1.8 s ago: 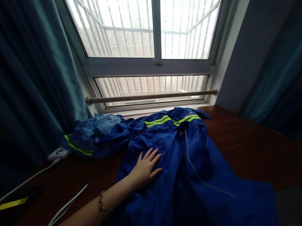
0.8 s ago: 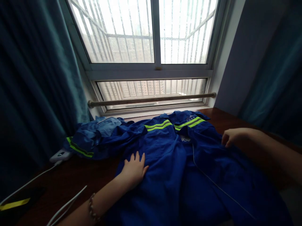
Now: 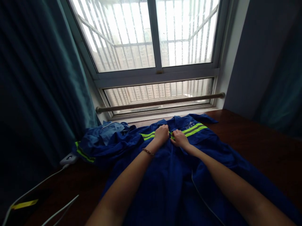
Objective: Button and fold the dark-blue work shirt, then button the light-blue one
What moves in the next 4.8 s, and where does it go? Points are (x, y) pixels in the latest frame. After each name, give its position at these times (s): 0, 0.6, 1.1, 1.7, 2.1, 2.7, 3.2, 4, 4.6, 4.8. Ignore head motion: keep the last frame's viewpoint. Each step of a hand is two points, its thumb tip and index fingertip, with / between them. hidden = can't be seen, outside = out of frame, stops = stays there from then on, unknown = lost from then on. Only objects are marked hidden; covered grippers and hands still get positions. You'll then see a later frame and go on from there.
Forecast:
left hand: (168, 131)/(167, 131) (164, 129)/(166, 128) (170, 134)/(163, 132) (158, 124)/(159, 124) (172, 135)/(174, 135) (174, 135)/(172, 136) (174, 136)/(173, 136) (175, 133)/(173, 135) (171, 132)/(169, 132) (173, 134)/(170, 131)
right hand: (171, 139)/(173, 135) (178, 131)/(177, 133) (180, 126)/(177, 127) (172, 139)/(174, 138) (176, 136)/(175, 136) (174, 137)/(177, 136) (174, 133)/(174, 135) stops

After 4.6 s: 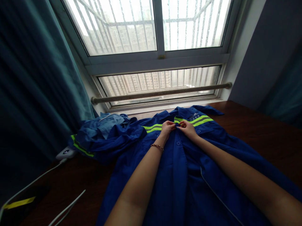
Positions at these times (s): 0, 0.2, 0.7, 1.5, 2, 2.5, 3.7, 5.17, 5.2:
left hand: (176, 124)/(174, 124) (177, 126)/(174, 123) (176, 128)/(175, 122) (176, 128)/(177, 125) (173, 122)/(174, 120) (175, 138)/(174, 136) (174, 137)/(175, 136) (176, 135)/(174, 137) (176, 135)/(174, 137)
right hand: (177, 127)/(179, 125) (178, 127)/(179, 125) (178, 131)/(178, 125) (179, 126)/(179, 127) (182, 143)/(182, 137) (181, 143)/(183, 143) (178, 132)/(178, 136) (176, 137)/(177, 139) (176, 137)/(177, 139)

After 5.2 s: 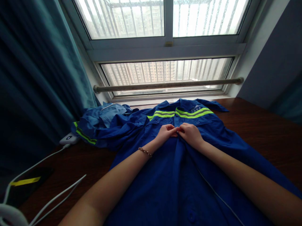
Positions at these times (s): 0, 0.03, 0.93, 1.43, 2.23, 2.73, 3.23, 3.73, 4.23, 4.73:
left hand: (179, 128)/(177, 130) (180, 129)/(177, 131) (179, 133)/(177, 130) (172, 126)/(167, 120) (176, 128)/(177, 128) (176, 144)/(174, 143) (181, 144)/(178, 139) stops
right hand: (179, 130)/(180, 133) (179, 131)/(180, 133) (180, 127)/(183, 130) (182, 122)/(184, 117) (185, 138)/(188, 137) (182, 140)/(183, 137) (183, 138)/(180, 139) (183, 140)/(177, 140) (186, 138)/(180, 137) (185, 139)/(181, 138)

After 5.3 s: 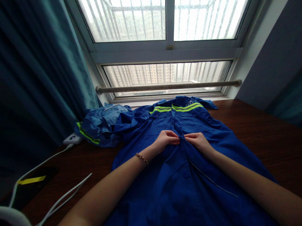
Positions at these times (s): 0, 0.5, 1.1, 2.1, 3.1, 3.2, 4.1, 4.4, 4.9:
left hand: (181, 140)/(178, 138) (184, 139)/(181, 140) (179, 137)/(176, 137) (174, 139)/(176, 134) (171, 152)/(172, 150) (172, 154)/(170, 151) (173, 156)/(178, 153) (173, 155)/(177, 155) (176, 154)/(171, 148)
right hand: (184, 140)/(181, 138) (183, 142)/(185, 143) (182, 140)/(184, 139) (182, 144)/(188, 148) (185, 151)/(184, 148) (186, 152)/(185, 150) (184, 156)/(183, 153) (185, 154)/(180, 151) (180, 149)/(177, 152)

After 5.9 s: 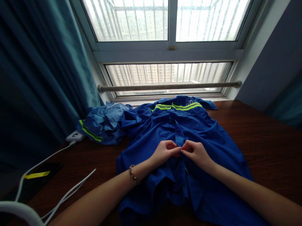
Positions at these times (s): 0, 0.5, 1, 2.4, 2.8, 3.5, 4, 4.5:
left hand: (182, 149)/(178, 150) (178, 145)/(172, 145) (181, 153)/(177, 145) (186, 187)/(182, 175) (179, 176)/(179, 176) (178, 153)/(179, 151) (185, 161)/(179, 151) (182, 158)/(181, 148)
right hand: (181, 151)/(182, 153) (178, 154)/(181, 151) (181, 145)/(186, 154) (188, 140)/(188, 142) (184, 170)/(186, 174) (188, 149)/(181, 150) (186, 151)/(180, 149) (183, 153)/(179, 152)

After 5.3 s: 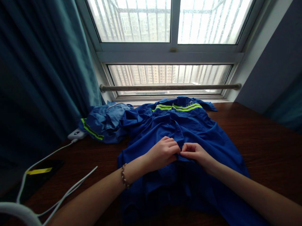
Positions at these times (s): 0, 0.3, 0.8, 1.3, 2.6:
left hand: (178, 156)/(178, 155) (179, 154)/(178, 155) (178, 163)/(183, 161) (170, 167)/(177, 157) (151, 180)/(156, 169)
right hand: (181, 154)/(185, 155) (181, 151)/(186, 154) (183, 153)/(189, 155) (200, 170)/(195, 158) unknown

